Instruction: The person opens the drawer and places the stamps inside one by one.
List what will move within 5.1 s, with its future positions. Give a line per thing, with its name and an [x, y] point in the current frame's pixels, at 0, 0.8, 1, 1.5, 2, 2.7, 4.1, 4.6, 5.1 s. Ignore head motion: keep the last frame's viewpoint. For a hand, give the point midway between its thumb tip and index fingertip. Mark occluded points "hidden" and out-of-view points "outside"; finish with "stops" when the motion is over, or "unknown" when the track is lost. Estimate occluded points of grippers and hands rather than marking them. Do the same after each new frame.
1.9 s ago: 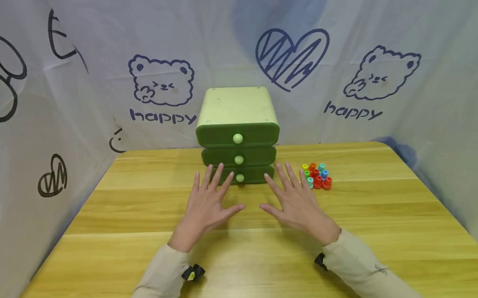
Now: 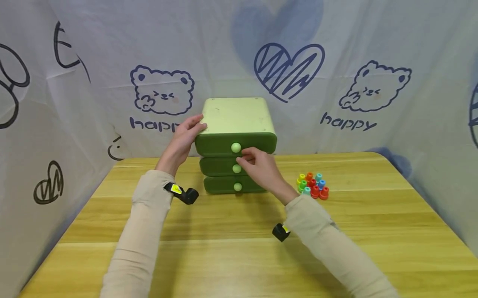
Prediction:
green drawer with round knob: [236, 144] [236, 144] [236, 144] [236, 144] [236, 149] [237, 157] [237, 173] [237, 177] [236, 183]
right hand: [237, 156] [233, 151] [232, 151] [232, 153] [233, 158] [233, 168] [234, 187] [233, 191] [233, 195]

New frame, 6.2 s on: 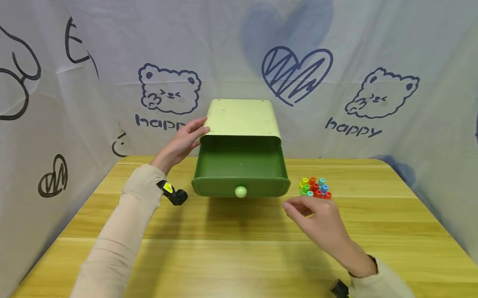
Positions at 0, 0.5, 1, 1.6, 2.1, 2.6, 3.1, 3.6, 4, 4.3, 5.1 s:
red stamp: [328, 195] [328, 195] [328, 195] [328, 195] [327, 197] [328, 198] [331, 189] [315, 176] [305, 168] [302, 165] [288, 145]
right hand: [280, 204] [306, 178] [323, 181] [320, 188] [320, 194] [321, 195] [323, 185] [309, 173] [301, 166] [298, 164] [284, 145]

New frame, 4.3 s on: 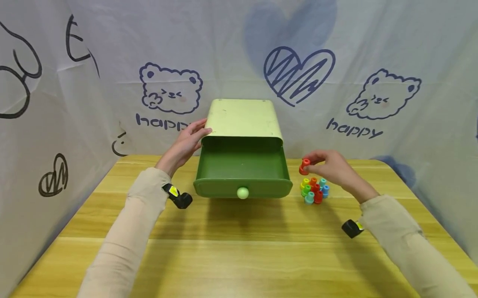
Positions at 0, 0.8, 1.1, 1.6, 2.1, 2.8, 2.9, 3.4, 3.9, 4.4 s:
red stamp: [305, 166] [291, 146] [284, 142] [263, 146] [241, 154] [235, 170] stops
right hand: [299, 165] [286, 146] [278, 143] [259, 147] [238, 154] [232, 169] [232, 168] [231, 167] [235, 166] [249, 153]

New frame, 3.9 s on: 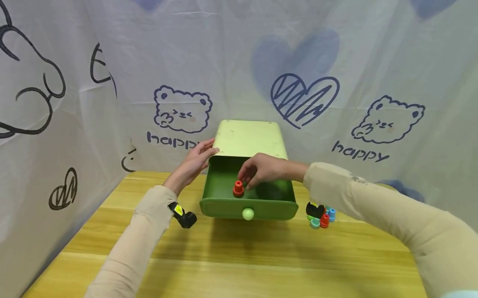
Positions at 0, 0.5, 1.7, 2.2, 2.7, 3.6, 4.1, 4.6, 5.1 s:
red stamp: [324, 222] [324, 222] [324, 222] [324, 222] [324, 222] [328, 225] [328, 225] [331, 219] [327, 210]
right hand: [242, 183] [255, 171] [296, 187] [311, 199] [320, 208] [320, 221] [320, 221] [322, 214] [318, 205]

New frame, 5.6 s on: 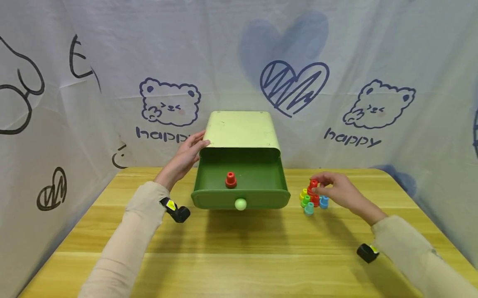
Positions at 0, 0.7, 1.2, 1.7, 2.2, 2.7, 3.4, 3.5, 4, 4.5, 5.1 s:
red stamp: [313, 188] [306, 167] [298, 157] [284, 156] [270, 163] [253, 178] [244, 178] stops
right hand: [306, 183] [300, 166] [293, 156] [281, 156] [267, 163] [251, 177] [242, 177] [240, 177] [241, 173] [255, 160] [283, 152]

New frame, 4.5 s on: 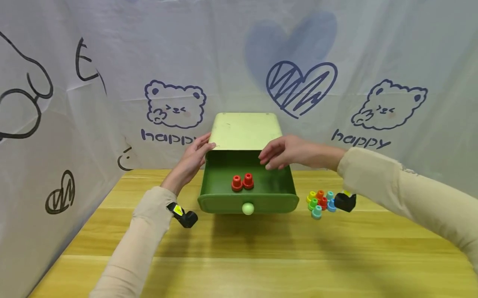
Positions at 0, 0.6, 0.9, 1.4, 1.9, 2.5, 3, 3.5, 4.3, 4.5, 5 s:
light turquoise stamp: [317, 213] [317, 213] [317, 213] [317, 213] [317, 213] [317, 213] [317, 216] [317, 219] [316, 216] [317, 213] [317, 194]
right hand: [262, 163] [290, 155] [299, 167] [308, 185] [311, 197] [311, 203] [309, 211] [309, 215] [307, 213] [307, 209] [307, 193]

